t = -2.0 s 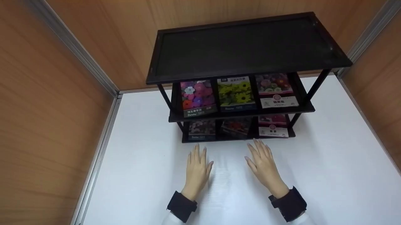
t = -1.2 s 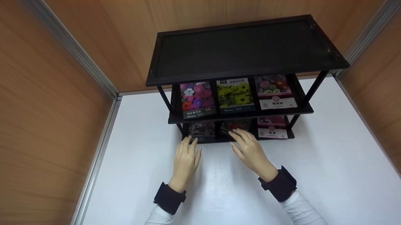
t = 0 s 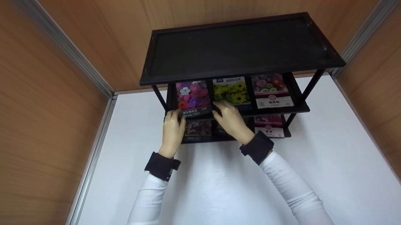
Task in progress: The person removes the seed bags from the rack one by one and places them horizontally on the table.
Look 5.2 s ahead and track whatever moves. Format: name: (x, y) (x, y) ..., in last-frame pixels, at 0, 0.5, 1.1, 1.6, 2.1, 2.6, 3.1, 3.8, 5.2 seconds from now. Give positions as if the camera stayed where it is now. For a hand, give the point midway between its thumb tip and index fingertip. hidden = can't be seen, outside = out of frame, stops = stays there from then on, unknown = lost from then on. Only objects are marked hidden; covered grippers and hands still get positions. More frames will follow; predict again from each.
pink and purple petunia seed bag: (193, 96) (193, 97) (193, 96) (195, 95) (196, 97) (197, 101) (196, 106) (197, 121) (194, 142)
left hand: (179, 114) (178, 108) (180, 108) (179, 106) (179, 107) (179, 112) (177, 120) (177, 135) (174, 158)
right hand: (210, 107) (205, 102) (209, 101) (211, 99) (212, 101) (213, 107) (213, 115) (213, 130) (210, 154)

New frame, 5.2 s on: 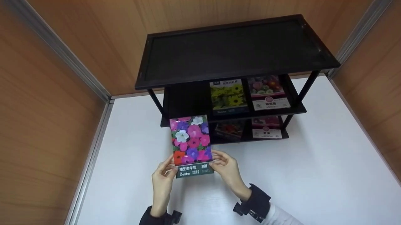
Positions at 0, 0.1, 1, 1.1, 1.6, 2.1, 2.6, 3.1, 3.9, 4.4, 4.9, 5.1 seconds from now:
pink and purple petunia seed bag: (192, 146) (192, 147) (189, 158) (189, 159) (188, 162) (187, 164) (186, 167) (187, 170) (185, 173) stops
left hand: (171, 162) (171, 163) (170, 174) (169, 175) (169, 176) (167, 177) (167, 180) stops
right hand: (208, 158) (208, 159) (204, 170) (204, 170) (201, 171) (199, 173) (198, 176) (197, 179) stops

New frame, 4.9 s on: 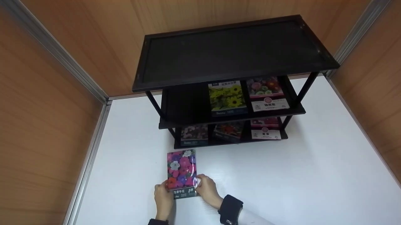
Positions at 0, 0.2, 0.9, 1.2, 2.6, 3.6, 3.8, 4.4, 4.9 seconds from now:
pink and purple petunia seed bag: (182, 174) (183, 174) (183, 174) (183, 174) (175, 175) (161, 177) (158, 177) (151, 178) (150, 177)
left hand: (168, 184) (166, 184) (181, 181) (185, 180) (181, 183) (167, 185) (165, 185) (157, 186) (155, 186)
right hand: (195, 183) (195, 182) (203, 175) (208, 173) (218, 174) (221, 174) stops

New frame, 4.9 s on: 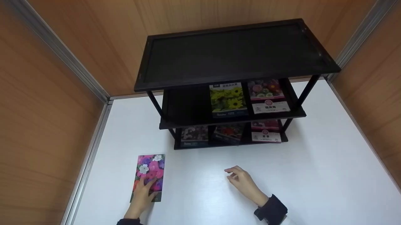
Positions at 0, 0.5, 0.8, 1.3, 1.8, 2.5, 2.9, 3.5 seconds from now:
left hand: (154, 186) (149, 186) (149, 186) (148, 186) (155, 176) (174, 161) (187, 152) (201, 133)

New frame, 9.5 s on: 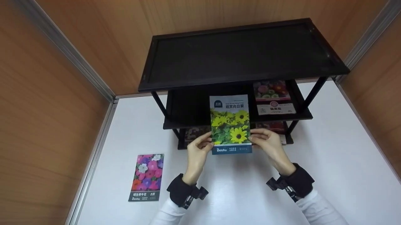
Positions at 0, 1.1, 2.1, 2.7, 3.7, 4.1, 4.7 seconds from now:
yellow sunflower seed bag: (231, 124) (226, 138) (222, 150) (220, 155) (211, 160) (207, 161) (198, 165)
left hand: (209, 138) (205, 151) (201, 162) (198, 166) (191, 171) (187, 173) (178, 177)
right hand: (247, 135) (242, 149) (237, 161) (234, 166) (224, 169) (219, 169) (210, 173)

